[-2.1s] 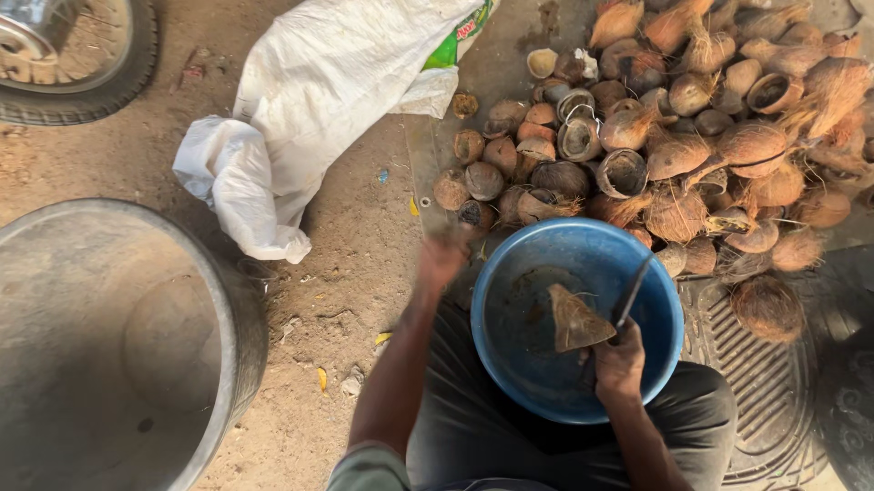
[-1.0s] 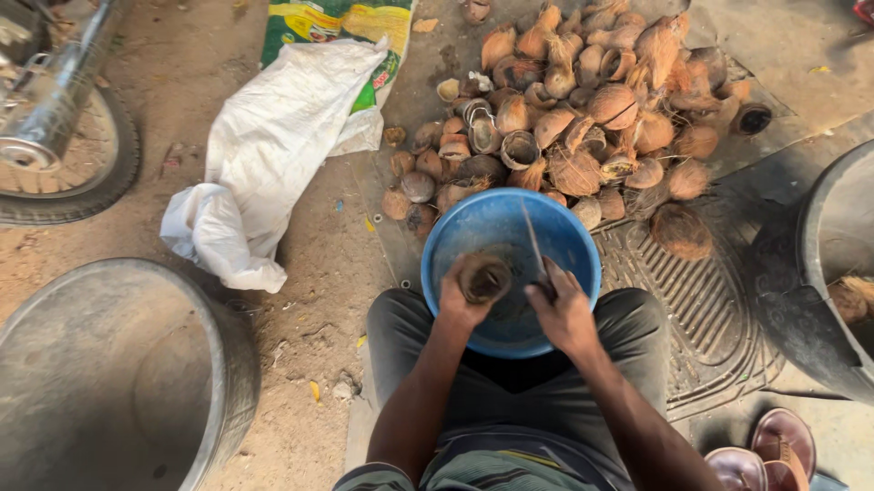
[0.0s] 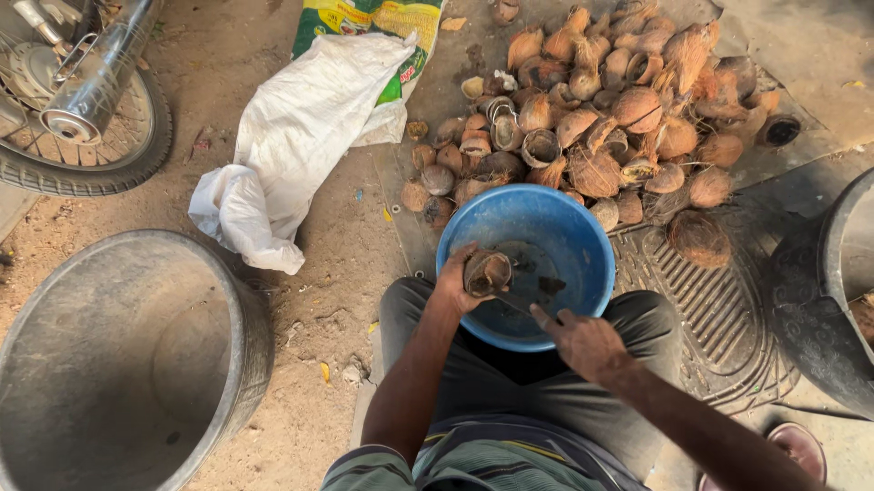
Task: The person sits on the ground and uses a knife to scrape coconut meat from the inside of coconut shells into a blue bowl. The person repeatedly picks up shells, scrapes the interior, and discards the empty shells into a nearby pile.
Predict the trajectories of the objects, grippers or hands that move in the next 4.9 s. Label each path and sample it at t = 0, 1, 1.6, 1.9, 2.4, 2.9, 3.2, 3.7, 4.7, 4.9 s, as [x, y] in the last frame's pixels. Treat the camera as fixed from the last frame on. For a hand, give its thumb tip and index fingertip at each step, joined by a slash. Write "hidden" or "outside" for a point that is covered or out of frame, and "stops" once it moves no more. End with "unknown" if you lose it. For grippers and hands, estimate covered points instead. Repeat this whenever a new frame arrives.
knife with dark handle: [526, 308] [506, 308] [500, 307] [498, 309] [505, 297] [503, 309] [510, 303] [504, 310] [506, 314] [505, 305]
tapered brown coconut shell: [488, 273] [475, 259] [470, 261] [472, 261] [481, 255] [485, 265] [478, 264] [481, 268] [488, 265] [489, 268]
left hand: [471, 242]/[494, 246] [452, 235]/[470, 233] [449, 238]/[468, 233] [455, 239]/[467, 233] [461, 236]/[472, 230] [465, 248]/[466, 247] [453, 240]/[471, 238] [465, 245]/[471, 232] [472, 244]/[473, 242] [471, 246]/[483, 245]
right hand: [566, 336]/[541, 304] [534, 336]/[519, 306] [529, 340]/[514, 311] [527, 338]/[512, 310] [525, 332]/[518, 300] [509, 331]/[504, 306] [528, 333]/[521, 300] [532, 339]/[518, 309] [517, 340]/[511, 308] [522, 333]/[514, 302]

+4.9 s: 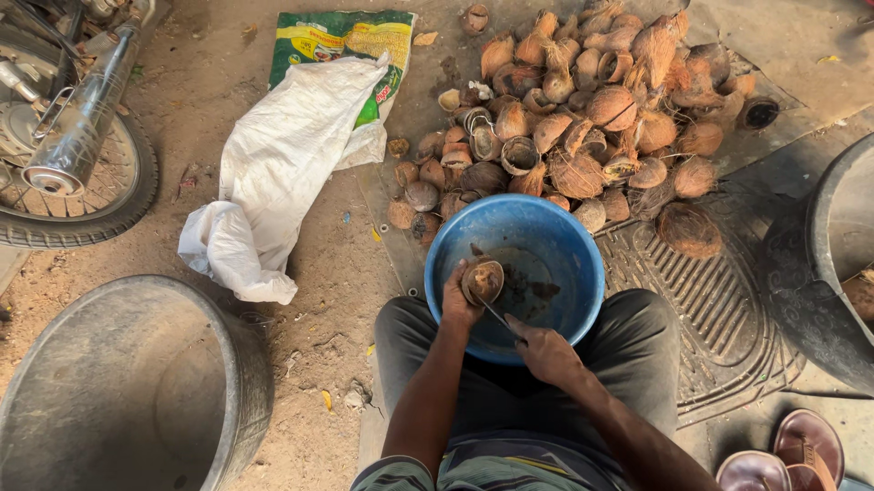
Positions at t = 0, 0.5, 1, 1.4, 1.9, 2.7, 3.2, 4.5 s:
knife with dark handle: [500, 318] [491, 310] [498, 318] [488, 322] [499, 322] [496, 323] [502, 322] [519, 310]
left hand: [461, 260]/[474, 258] [450, 258]/[459, 254] [452, 259]/[465, 251] [454, 263]/[464, 257] [451, 264]/[464, 254] [455, 262]/[471, 255] [451, 253]/[463, 240] [456, 247]/[449, 235]
right hand: [520, 345]/[509, 314] [507, 339]/[498, 305] [520, 343]/[509, 310] [511, 348]/[499, 317] [503, 340]/[496, 308] [506, 344]/[499, 314] [542, 355]/[517, 322] [532, 343]/[528, 312]

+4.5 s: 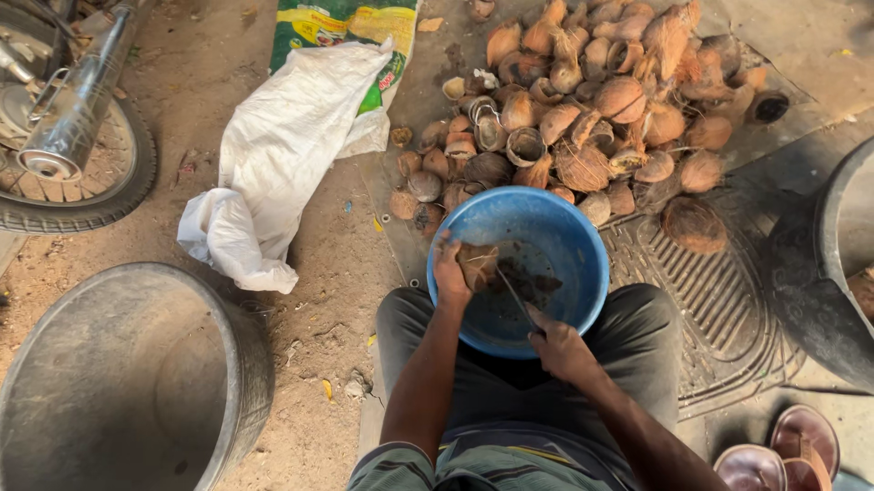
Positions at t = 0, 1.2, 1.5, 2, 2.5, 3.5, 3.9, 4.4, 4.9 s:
knife with dark handle: [520, 303] [859, 266] [631, 301] [572, 223] [541, 257] [508, 304] [512, 305] [503, 301] [507, 307]
tapered brown coconut shell: [477, 266] outside [853, 251] stops
coconut half shell with dark interior: [526, 146] [526, 146] [527, 151] [519, 225] [496, 266] [488, 268] [491, 270] [491, 270] [474, 263]
left hand: [458, 238]/[452, 226] [496, 208]/[485, 201] [523, 151]/[508, 158] [505, 218]/[494, 211] [469, 248]/[498, 243] [482, 244]/[481, 245] [484, 242]/[487, 246] [480, 240]/[485, 241] [454, 241]/[475, 236]
right hand: [533, 336]/[529, 304] [815, 259]/[835, 273] [604, 328]/[610, 316] [543, 239]/[554, 228] [525, 282]/[531, 272] [516, 324]/[511, 301] [530, 329]/[524, 307] [504, 312]/[502, 289] [515, 324]/[510, 295]

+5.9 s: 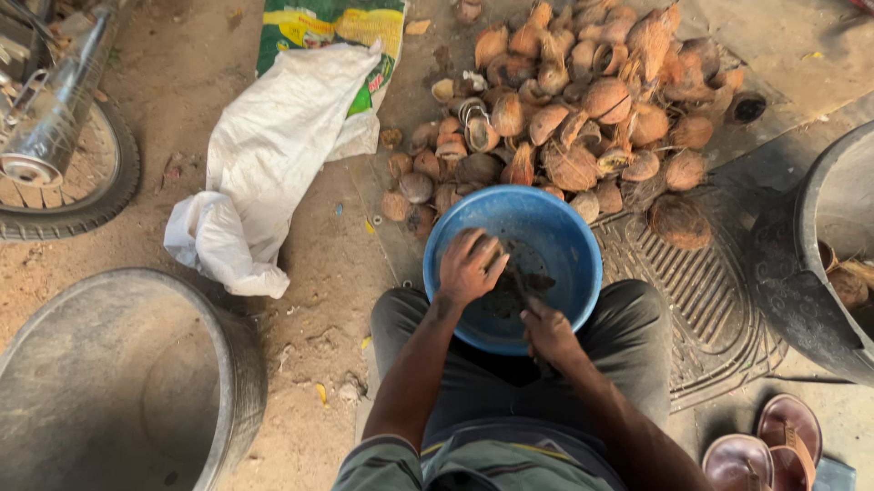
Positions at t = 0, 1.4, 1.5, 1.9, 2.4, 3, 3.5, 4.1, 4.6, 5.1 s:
knife with dark handle: [523, 296] [606, 142] [600, 136] [597, 203] [522, 297] [525, 294] [530, 293] [527, 276] [552, 233] [571, 250]
coconut half shell with dark interior: [483, 259] hidden hidden outside outside outside outside outside outside hidden
small coconut shell with yellowish interior: hidden [614, 167] [609, 166] [557, 229] [467, 265] [476, 268] [482, 268] [474, 248] [530, 272] [620, 264]
left hand: [506, 255]/[493, 239] [482, 293]/[483, 293] [466, 295]/[471, 294] [501, 254]/[519, 255] [446, 251]/[466, 247] [461, 247]/[474, 245] [467, 249]/[478, 247] [481, 217]/[482, 216] [506, 242]/[527, 250] [411, 216]/[410, 217]
right hand: [524, 315]/[529, 298] [615, 160]/[616, 141] [606, 152]/[617, 142] [572, 224]/[583, 216] [533, 316]/[535, 318] [538, 314]/[545, 317] [539, 311]/[545, 310] [547, 292]/[548, 279] [540, 269]/[547, 258] [807, 277]/[817, 277]

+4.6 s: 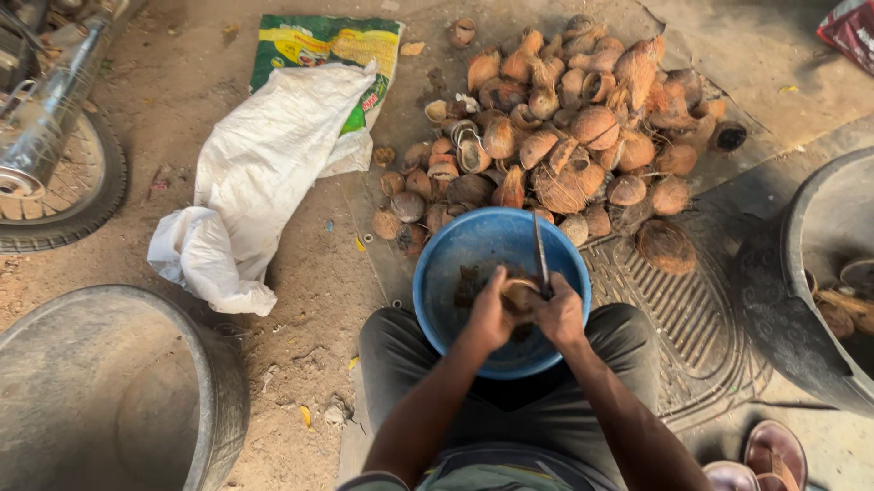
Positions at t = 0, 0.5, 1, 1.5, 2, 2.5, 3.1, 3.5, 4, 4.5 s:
knife with dark handle: [541, 256] [559, 274] [578, 293] [542, 280] [518, 313] [518, 302] [512, 304] [513, 303] [513, 303] [502, 303]
small coconut shell with yellowish interior: [519, 296] [606, 289] [713, 280] [845, 269] stops
fibrous brown coconut shell: [411, 240] [411, 240] [408, 240] [508, 282] [467, 280] [466, 285] [469, 283] [469, 283] [473, 287] [465, 276]
left hand: [495, 264]/[515, 272] [401, 236]/[400, 236] [424, 259]/[413, 250] [476, 292]/[477, 277] [442, 261]/[466, 257] [449, 260]/[463, 261] [450, 259]/[461, 261] [448, 259]/[457, 259] [453, 265]/[468, 264] [441, 263]/[461, 251]
right hand: [528, 292]/[536, 281] [789, 305]/[798, 305] [556, 312]/[561, 299] [512, 292]/[517, 286] [525, 341]/[525, 325] [559, 333]/[539, 303] [551, 334]/[532, 304] [553, 334]/[534, 305] [544, 335]/[528, 304] [510, 325]/[507, 298]

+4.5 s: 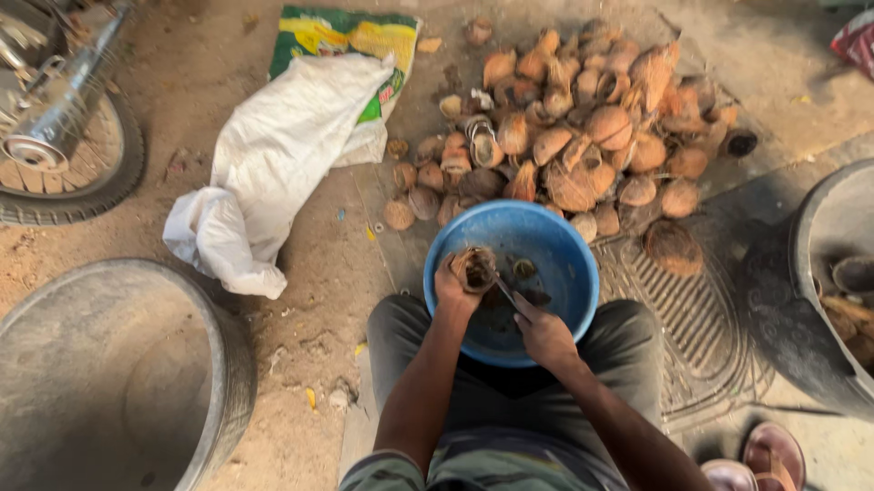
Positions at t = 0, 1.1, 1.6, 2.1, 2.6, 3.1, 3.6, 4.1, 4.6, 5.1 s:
knife with dark handle: [511, 296] [495, 324] [484, 318] [486, 312] [489, 306] [480, 317] [484, 308] stops
left hand: [451, 255]/[472, 245] [457, 254]/[474, 255] [452, 249]/[468, 250] [448, 249]/[457, 252] [448, 242]/[458, 250] [458, 249]/[457, 249] [467, 246]/[460, 249] [459, 242]/[461, 246] [449, 245]/[466, 252] [444, 239]/[451, 241]
right hand: [518, 317]/[516, 292] [502, 327]/[494, 319] [493, 332]/[487, 317] [496, 328]/[491, 313] [498, 321]/[495, 299] [484, 330]/[480, 312] [504, 328]/[497, 301] [495, 324]/[492, 304] [505, 328]/[495, 302] [498, 324]/[500, 308]

